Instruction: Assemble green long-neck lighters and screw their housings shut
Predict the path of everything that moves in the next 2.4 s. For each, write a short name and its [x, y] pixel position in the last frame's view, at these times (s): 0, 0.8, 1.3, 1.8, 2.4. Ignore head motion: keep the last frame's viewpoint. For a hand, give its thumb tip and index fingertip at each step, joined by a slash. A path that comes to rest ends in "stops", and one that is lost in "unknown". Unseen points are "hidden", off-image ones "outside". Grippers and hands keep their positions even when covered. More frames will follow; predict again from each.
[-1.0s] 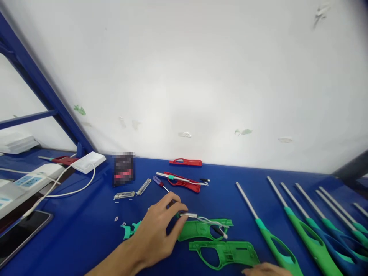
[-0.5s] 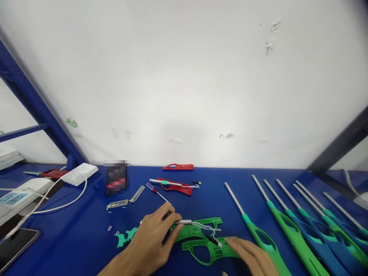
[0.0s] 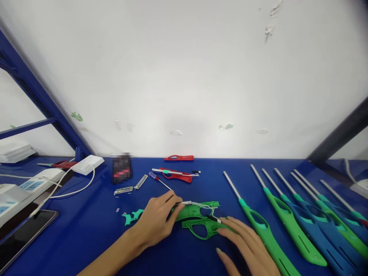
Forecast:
right hand: [223, 247]/[218, 230] [221, 249]/[215, 231] [221, 248]/[219, 237] [220, 246]/[218, 234] [219, 244]/[221, 241]

